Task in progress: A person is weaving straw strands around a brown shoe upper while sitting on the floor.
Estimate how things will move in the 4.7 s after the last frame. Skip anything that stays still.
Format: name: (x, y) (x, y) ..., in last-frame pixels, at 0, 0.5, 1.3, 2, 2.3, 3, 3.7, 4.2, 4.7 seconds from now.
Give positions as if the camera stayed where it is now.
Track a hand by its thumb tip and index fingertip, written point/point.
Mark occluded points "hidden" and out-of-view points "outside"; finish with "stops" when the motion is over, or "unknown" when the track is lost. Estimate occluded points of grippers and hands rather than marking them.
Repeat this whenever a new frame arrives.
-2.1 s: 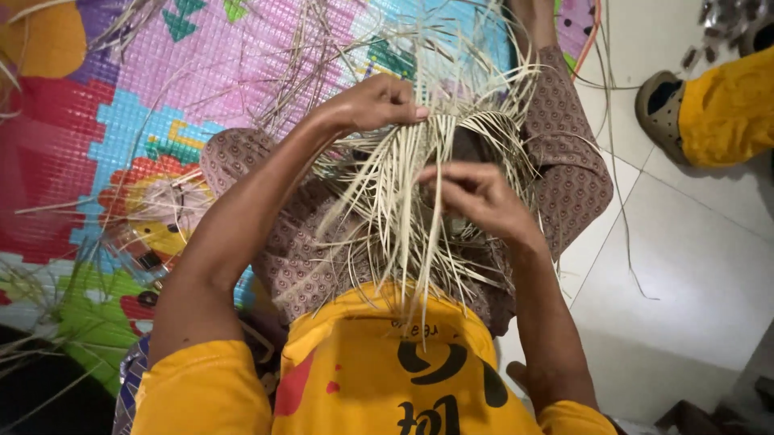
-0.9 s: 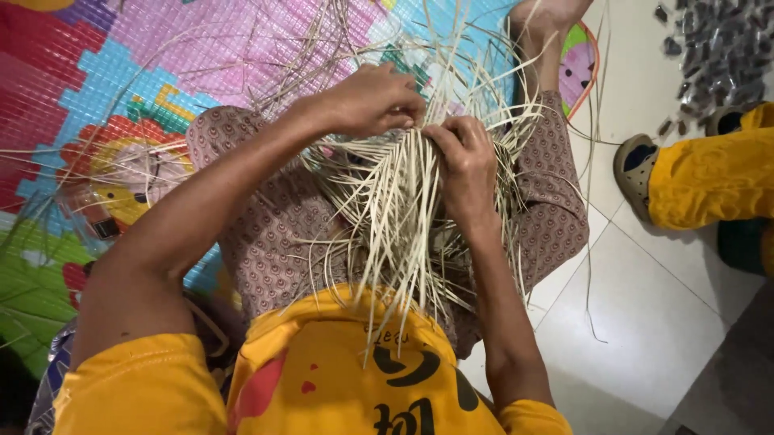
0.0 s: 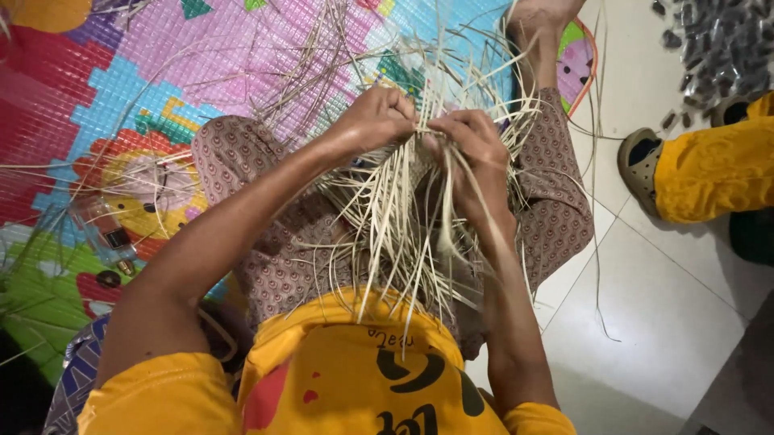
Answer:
right hand: (426, 135)/(428, 126) (413, 145)/(412, 140) (421, 123)/(423, 127) (422, 113)/(430, 109) (426, 145)/(420, 139) (429, 130)/(436, 130) (430, 137)/(432, 142) (436, 118)/(438, 111) (436, 146)/(433, 144)

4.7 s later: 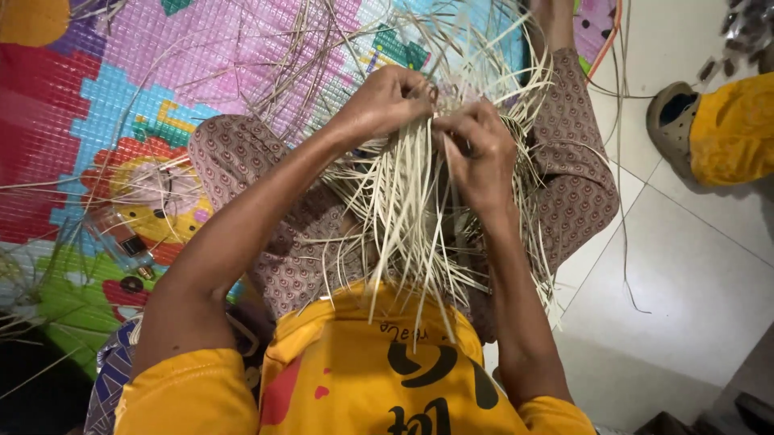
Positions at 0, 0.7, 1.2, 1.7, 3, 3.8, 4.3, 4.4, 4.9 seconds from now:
woven straw piece with loose ends: (438, 169) (453, 182) (465, 187) (444, 184) (444, 172) stops
long straw strand: hidden hidden hidden hidden (293, 24) (329, 93) (225, 70) (259, 77) outside
left hand: (429, 107)/(422, 114) (441, 116)/(420, 123) (459, 106)/(417, 114) (466, 129)/(443, 102) (288, 42)/(291, 39) (332, 113)/(330, 109) (255, 158)/(271, 135) (172, 101)/(213, 103) outside
right hand: (442, 126)/(439, 124) (441, 135)/(439, 136) (407, 213)/(411, 204) (378, 246)/(410, 199) (502, 227)/(505, 216) (425, 185)/(421, 161) (374, 226)/(359, 221) (383, 257)/(366, 252) (634, 429)/(635, 433)

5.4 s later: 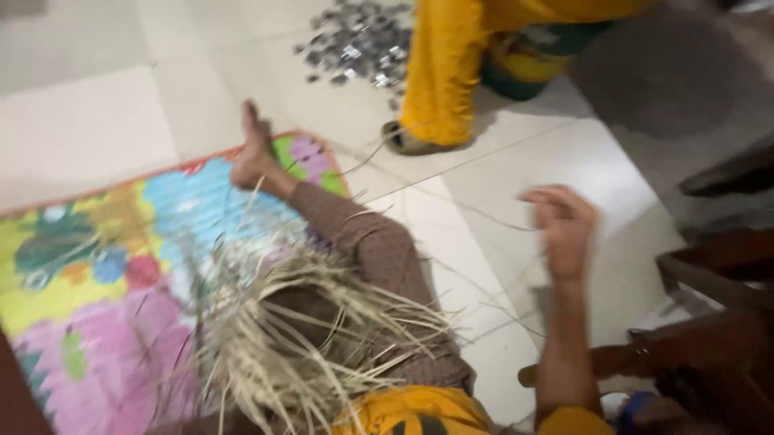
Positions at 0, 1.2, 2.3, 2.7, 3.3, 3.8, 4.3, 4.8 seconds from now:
long straw strand: (466, 211) (354, 194) hidden hidden hidden (283, 296) (292, 307) (300, 323)
right hand: (532, 205)/(525, 199) (477, 147)/(479, 120) unknown

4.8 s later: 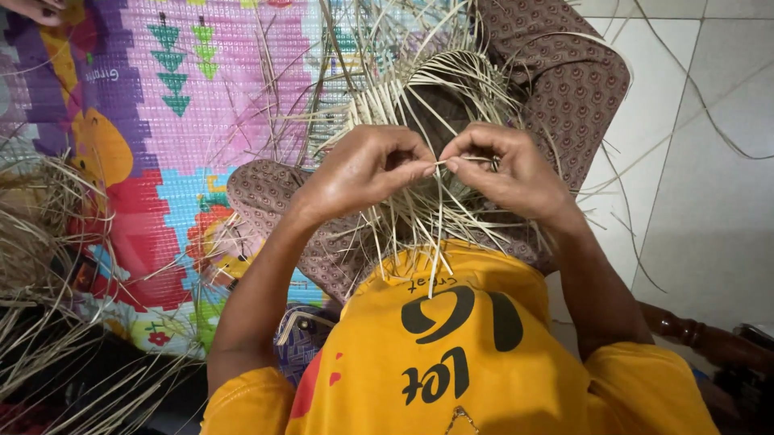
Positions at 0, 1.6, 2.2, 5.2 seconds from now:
long straw strand: (440, 163) (461, 151) (471, 142) (385, 179)
left hand: (425, 168)/(424, 169) (425, 171)/(438, 139) (376, 186)/(368, 197) (333, 190)/(344, 191)
right hand: (451, 162)/(445, 160) (477, 156)/(476, 157) (583, 104)/(575, 110) (430, 179)/(422, 165)

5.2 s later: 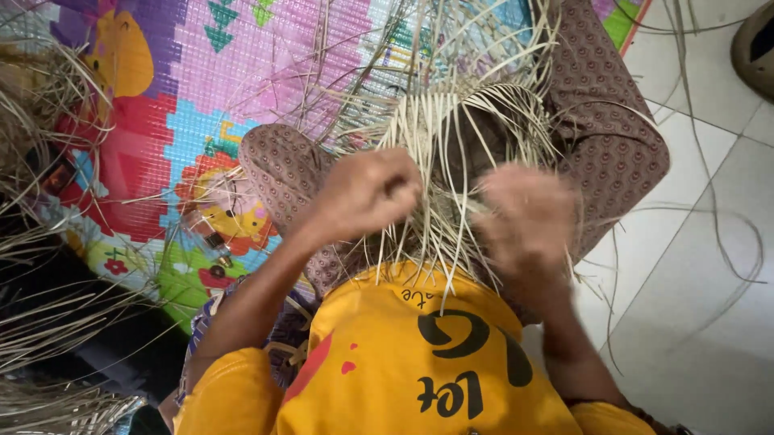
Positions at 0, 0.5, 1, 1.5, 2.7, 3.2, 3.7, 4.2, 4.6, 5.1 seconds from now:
long straw strand: (453, 193) (434, 186) (442, 92) (450, 111) (401, 93) (373, 96) (377, 93) (435, 97) (445, 98) (501, 96)
left hand: (399, 185)/(408, 190) (401, 168)/(402, 176) (375, 76)/(378, 77) (426, 97)/(440, 65) (343, 105)/(340, 110) (283, 108)/(286, 116) (293, 97)/(294, 76) (414, 93)/(405, 93) (427, 98)/(429, 97) (438, 95)/(443, 72)
right hand: (494, 209)/(493, 194) (439, 195)/(443, 172) (506, 102)/(492, 98) (467, 112)/(474, 113) (458, 98)/(462, 97) (459, 97)/(464, 95) (459, 98)/(465, 95) (456, 98)/(463, 99) (460, 97)/(466, 98) (561, 96)/(565, 99)

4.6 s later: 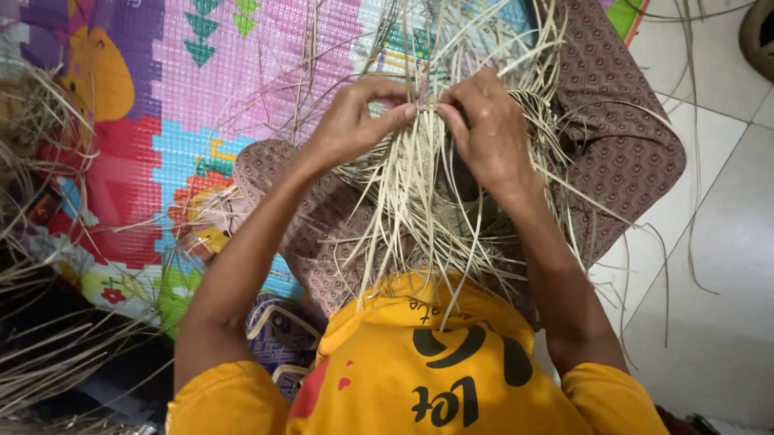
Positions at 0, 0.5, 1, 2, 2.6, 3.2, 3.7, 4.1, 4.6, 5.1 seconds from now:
woven straw piece with loose ends: (447, 163) (471, 158) (471, 159) (467, 165) (459, 158) (461, 159) (467, 161) (454, 156) stops
long straw strand: (429, 106) (488, 101) (597, 97) (599, 102) hidden hidden hidden hidden hidden hidden
left hand: (411, 109)/(412, 106) (422, 105)/(425, 80) (422, 105)/(422, 83) (425, 107)/(431, 86) (422, 109)/(415, 109) (422, 110)/(413, 122) (425, 107)/(402, 120) (430, 110)/(402, 123) (425, 112)/(402, 122) (422, 123)/(413, 128)
right hand: (446, 104)/(452, 104) (551, 97)/(555, 100) (743, 138)/(751, 133) (449, 179)/(444, 164) (456, 139)/(467, 123) (452, 163)/(450, 129) (438, 179)/(435, 166) (444, 110)/(440, 109) (445, 120)/(434, 110) (435, 101)/(439, 102)

